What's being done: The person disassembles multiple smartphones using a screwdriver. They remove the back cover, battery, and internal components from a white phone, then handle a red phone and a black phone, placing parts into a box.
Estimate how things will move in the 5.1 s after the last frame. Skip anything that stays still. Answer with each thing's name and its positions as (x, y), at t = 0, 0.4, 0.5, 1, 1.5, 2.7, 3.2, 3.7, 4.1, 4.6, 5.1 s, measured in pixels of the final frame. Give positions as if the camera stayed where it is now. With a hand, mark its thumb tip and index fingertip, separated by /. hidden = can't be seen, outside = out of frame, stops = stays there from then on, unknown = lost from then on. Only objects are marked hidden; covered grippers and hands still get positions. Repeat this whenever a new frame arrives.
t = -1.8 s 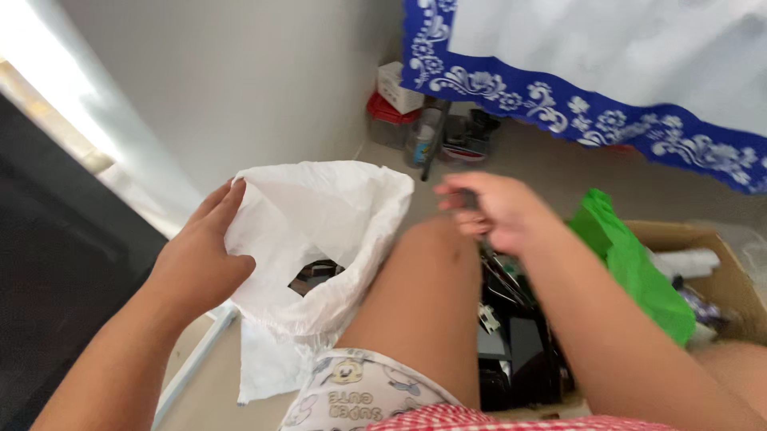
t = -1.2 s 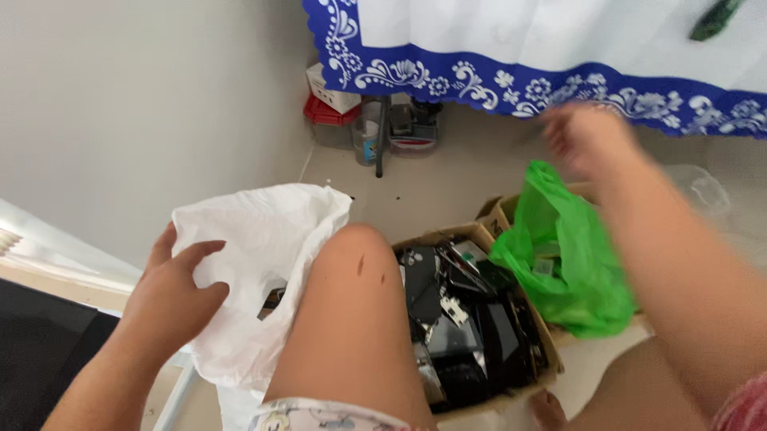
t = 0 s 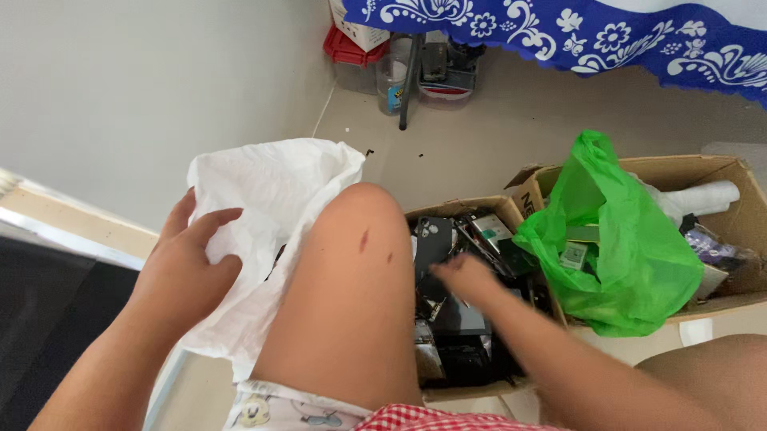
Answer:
white plastic bag: (264, 221) (263, 217) (263, 218) (262, 235) outside stops
black phone cover and screen stack: (434, 245) (441, 242) (444, 239) (441, 254) (475, 245) (435, 221) (461, 285) (460, 286) (458, 274) (451, 267) (445, 263)
opened phone with yellow-edged battery: hidden hidden hidden hidden (479, 319) (565, 298) (592, 278) (534, 287) (533, 288) (538, 293) (535, 270)
L-shaped green circuit board: hidden hidden hidden hidden hidden (596, 372) (601, 364) (517, 361) (518, 363) (519, 366) (513, 350)
left hand: (226, 266)/(236, 214) (229, 270)/(243, 218) (225, 276)/(241, 222) (231, 279)/(242, 225) (331, 238)/(331, 220) (420, 222)/(443, 213) (428, 220)/(505, 262) (466, 230)/(563, 250) (485, 249)/(560, 265) (492, 264)/(543, 269) (473, 246)/(542, 255)
right hand: (432, 270)/(452, 274) (412, 263)/(472, 263) (410, 255)/(470, 261) (428, 286)/(474, 270) (466, 279)/(507, 255) (649, 235)/(631, 247) outside/(760, 231) (697, 220)/(663, 237) (676, 236)/(636, 252) (688, 273)/(597, 259) (692, 269)/(598, 231)

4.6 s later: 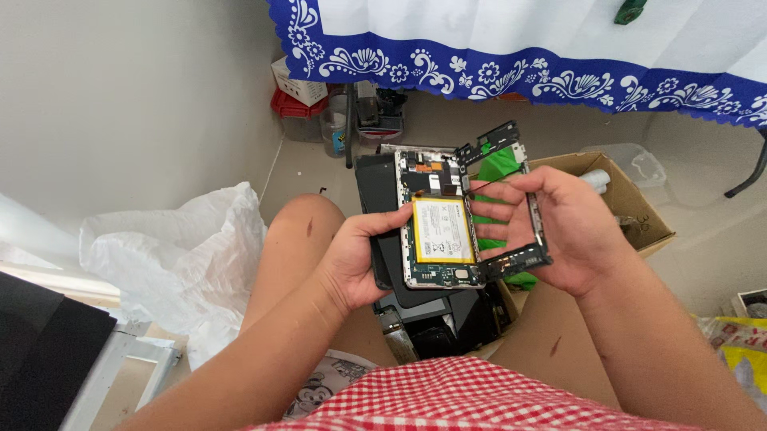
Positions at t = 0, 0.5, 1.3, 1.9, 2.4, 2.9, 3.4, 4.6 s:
black phone cover and screen stack: (381, 215) (374, 209) (374, 211) (367, 227) (361, 215) (329, 173) (370, 217) (381, 245)
opened phone with yellow-edged battery: (440, 219) (435, 204) (435, 209) (443, 214) (444, 246) (433, 282) (435, 309) (436, 305)
white-labelled phone battery: hidden hidden hidden hidden hidden (386, 177) (425, 203) (486, 201)
L-shaped green circuit board: (436, 274) (431, 265) (430, 268) (439, 270) (457, 317) (449, 347) (436, 378) (438, 366)
left hand: (405, 203)/(444, 207) (387, 188)/(437, 192) (389, 195)/(436, 195) (359, 234)/(385, 221) (343, 160)/(372, 173) (348, 168)/(370, 169) (389, 190)/(405, 200) (397, 257)/(418, 254)
right hand: (517, 180)/(471, 188) (526, 183)/(473, 173) (509, 198)/(470, 183) (527, 195)/(493, 182) (522, 207)/(490, 202) (504, 212)/(456, 218) (553, 178)/(465, 222) (499, 203)/(488, 204)

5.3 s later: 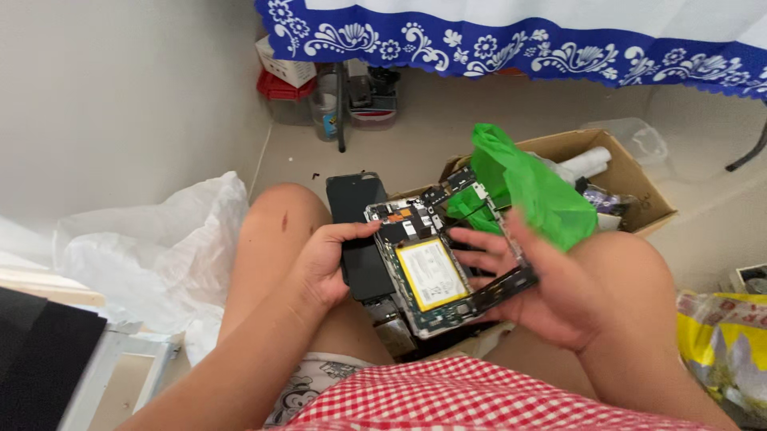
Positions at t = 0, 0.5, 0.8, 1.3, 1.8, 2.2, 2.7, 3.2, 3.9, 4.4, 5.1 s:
black phone cover and screen stack: (358, 230) (343, 229) (351, 235) (353, 235) (360, 240) (345, 227) (343, 237) (341, 231) (345, 176) (323, 224) (331, 225)
opened phone with yellow-edged battery: (424, 266) (399, 255) (395, 259) (398, 259) (400, 268) (386, 247) (383, 227) (377, 214) (352, 219) (363, 225) (372, 243)
L-shaped green circuit board: (439, 317) (403, 307) (408, 313) (408, 314) (392, 277) (442, 264) (487, 256) (482, 266) (491, 244) (540, 211) (502, 187)
left hand: (374, 224)/(394, 221) (351, 201)/(380, 202) (357, 200)/(399, 208) (362, 204)/(384, 207) (370, 209)/(386, 215) (346, 192)/(394, 201) (331, 186)/(371, 187) (317, 181)/(359, 178) (305, 178)/(357, 174) (312, 181)/(373, 183) (324, 190)/(379, 194)
right hand: (507, 217)/(444, 235) (480, 273)/(433, 243) (464, 273)/(434, 259) (441, 223)/(436, 200) (384, 234)/(391, 230) (466, 178)/(463, 185) (537, 171)/(519, 167) (528, 205)/(508, 204) (467, 244)/(452, 244) (512, 217)/(509, 207) (484, 199)/(485, 193)

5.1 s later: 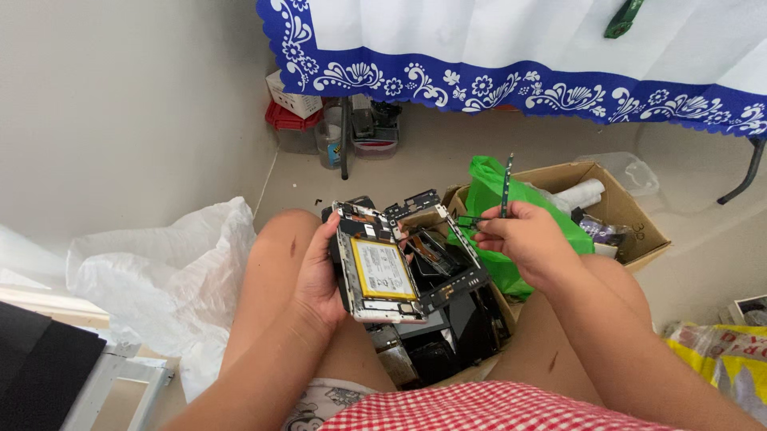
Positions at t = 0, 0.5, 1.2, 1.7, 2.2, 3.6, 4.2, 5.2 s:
black phone cover and screen stack: (338, 245) (337, 249) (338, 256) (342, 254) (339, 251) (365, 218) (367, 217) (399, 232)
opened phone with yellow-edged battery: (378, 263) (380, 263) (379, 266) (389, 272) (386, 276) (383, 294) (380, 295) (388, 324)
left hand: (333, 212)/(384, 216) (336, 212)/(382, 214) (331, 214)/(376, 214) (341, 218)/(389, 216) (338, 226)/(384, 219) (352, 215)/(391, 233) (350, 218)/(400, 239) (381, 229)/(419, 268)
right hand: (485, 222)/(486, 216) (471, 254)/(462, 257) (443, 117)/(431, 124) (504, 234)/(445, 264) (462, 245)/(462, 213) (396, 272)/(395, 262) (398, 250)/(403, 239) (385, 302)/(398, 298)

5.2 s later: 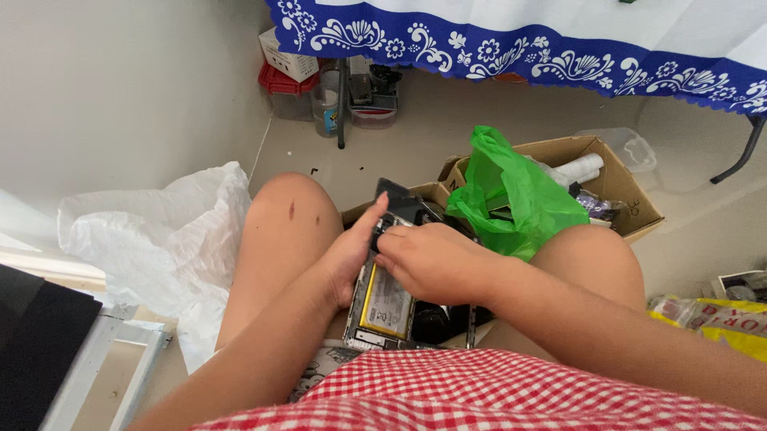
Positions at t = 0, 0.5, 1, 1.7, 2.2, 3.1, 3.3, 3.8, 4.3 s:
black phone cover and screen stack: (400, 200) (418, 206) (423, 215) (394, 207) (402, 206) (413, 212) stops
opened phone with yellow-edged battery: (386, 290) (398, 301) (400, 303) (387, 291) (391, 292) (397, 304) stops
left hand: (382, 195)/(419, 236) (401, 205)/(432, 243) (401, 209)/(429, 254) (369, 200)/(416, 240) (377, 198)/(412, 243) (391, 210)/(425, 246) (395, 211)/(430, 248) (392, 210)/(426, 246) (392, 209)/(424, 245)
right hand: (384, 267)/(397, 264) (401, 277)/(418, 277) (405, 284)/(420, 281) (411, 233)/(413, 249) (389, 282)/(390, 263) (384, 279)/(393, 269) (393, 278)/(398, 268) (395, 281)/(403, 273) (411, 283)/(406, 273)

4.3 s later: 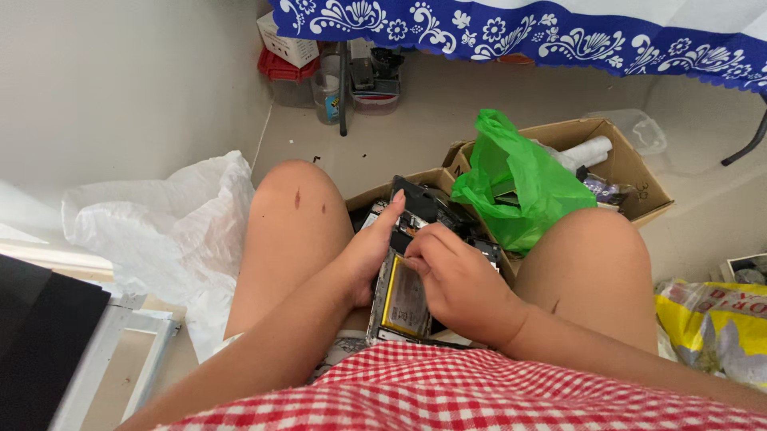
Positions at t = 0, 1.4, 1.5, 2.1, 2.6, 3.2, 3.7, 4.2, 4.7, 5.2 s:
black phone cover and screen stack: (416, 198) (405, 200) (377, 205) (395, 187) (398, 186) (402, 185) (407, 187) (404, 187) (362, 139) (364, 73)
opened phone with yellow-edged battery: (405, 287) (413, 297) (395, 299) (406, 281) (405, 279) (405, 281) (408, 283) (410, 283) (402, 239) (397, 212)
left hand: (397, 195)/(429, 230) (400, 205)/(425, 228) (388, 207)/(416, 236) (371, 185)/(437, 216) (371, 184)/(434, 217) (374, 186)/(430, 216) (380, 189)/(432, 222) (379, 188)/(439, 227) (339, 145)/(416, 170) (322, 80)/(412, 107)
right hand: (417, 268)/(412, 258) (433, 282)/(454, 297) (452, 274)/(476, 295) (468, 211)/(464, 219) (430, 233)/(414, 223) (416, 277)/(416, 259) (422, 285)/(420, 263) (433, 220)/(434, 223) (437, 217)/(435, 212) (412, 263)/(409, 189)

